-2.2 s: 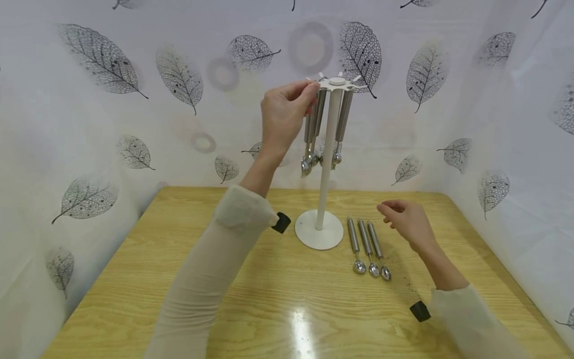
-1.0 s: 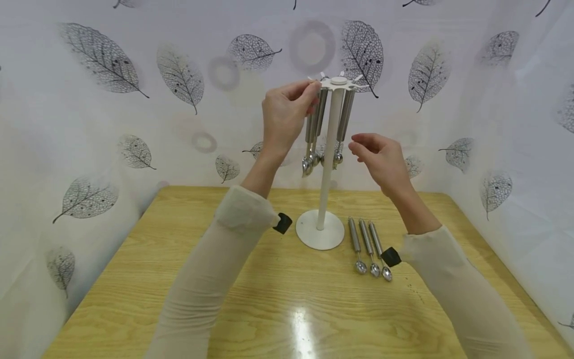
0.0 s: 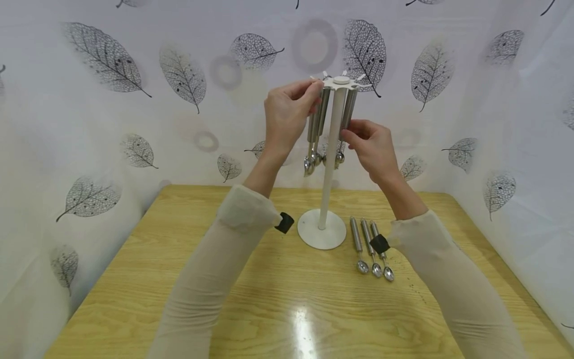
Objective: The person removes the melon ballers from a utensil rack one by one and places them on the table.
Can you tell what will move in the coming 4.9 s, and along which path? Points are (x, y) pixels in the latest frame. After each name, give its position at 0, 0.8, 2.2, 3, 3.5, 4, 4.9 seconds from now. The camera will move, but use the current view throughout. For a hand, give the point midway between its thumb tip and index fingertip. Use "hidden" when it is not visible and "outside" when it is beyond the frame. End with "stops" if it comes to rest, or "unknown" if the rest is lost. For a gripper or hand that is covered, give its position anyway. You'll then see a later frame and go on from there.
steel melon baller: (345, 128) (362, 121) (398, 194) (399, 223) (400, 240) (397, 249) (395, 252)
right hand: (342, 128) (356, 125) (395, 197) (396, 224) (397, 241) (397, 251) (393, 254)

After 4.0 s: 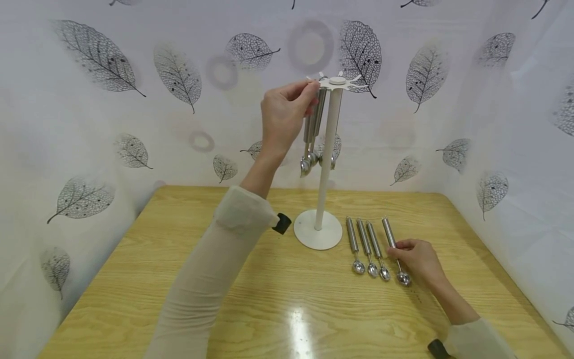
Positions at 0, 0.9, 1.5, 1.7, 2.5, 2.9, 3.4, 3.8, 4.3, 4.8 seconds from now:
right hand: (392, 250) (389, 253) (388, 254) (387, 253) (391, 239) (382, 214) (367, 179) (354, 158) (345, 138) (340, 129)

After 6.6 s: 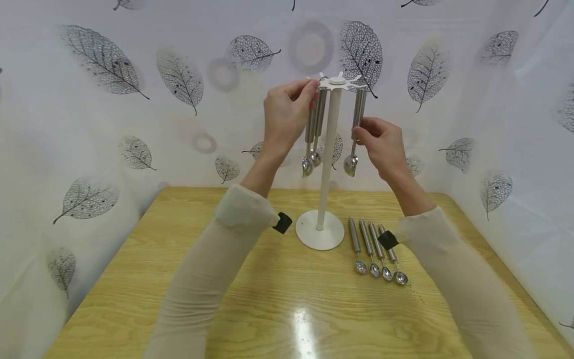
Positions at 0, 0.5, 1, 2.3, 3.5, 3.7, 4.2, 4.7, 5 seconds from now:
large steel melon baller: (356, 131) (383, 154) (405, 189) (413, 241) (402, 251) (400, 252) (399, 252) (397, 252) (404, 257)
right hand: (354, 125) (381, 152) (406, 182) (411, 233) (402, 245) (401, 246) (401, 248) (401, 247) (406, 237)

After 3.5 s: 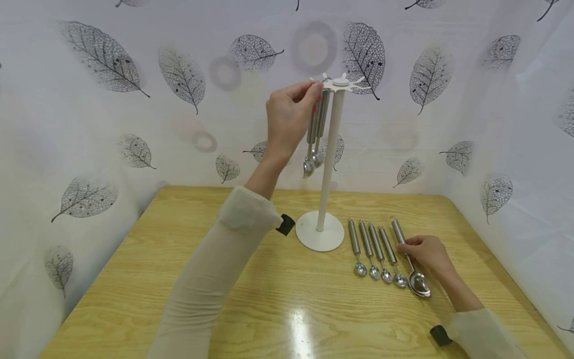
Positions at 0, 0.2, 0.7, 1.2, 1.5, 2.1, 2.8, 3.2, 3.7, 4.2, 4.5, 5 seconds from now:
right hand: (402, 247) (402, 248) (401, 249) (401, 248) (406, 239) (386, 206) (356, 158) (344, 138) (332, 122) (324, 123) (319, 126) (325, 118)

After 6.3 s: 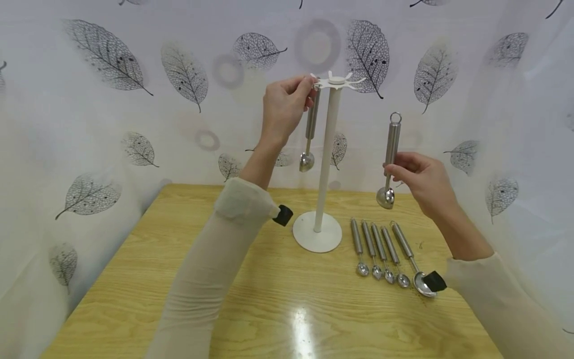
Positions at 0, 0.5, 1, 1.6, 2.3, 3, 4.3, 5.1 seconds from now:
large steel melon baller: (390, 162) (426, 195) (436, 220) (436, 242) (429, 253) (423, 254) (416, 248) (416, 248)
right hand: (386, 162) (421, 195) (432, 216) (431, 238) (426, 248) (421, 250) (425, 243) (378, 192)

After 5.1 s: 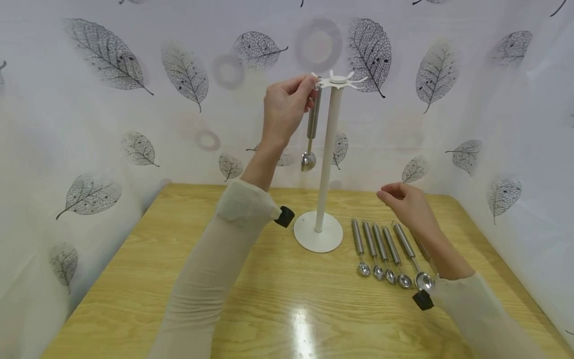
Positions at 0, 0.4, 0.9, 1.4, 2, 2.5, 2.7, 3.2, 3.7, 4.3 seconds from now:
large steel melon baller: (312, 129) (312, 129) (312, 129) (312, 129) (312, 129) (311, 123) (313, 119) (341, 124) (380, 138) (423, 171)
right hand: (380, 192) (358, 156) (338, 130) (322, 122) (312, 122) (308, 121) (310, 114) (339, 115) (377, 136) (419, 171)

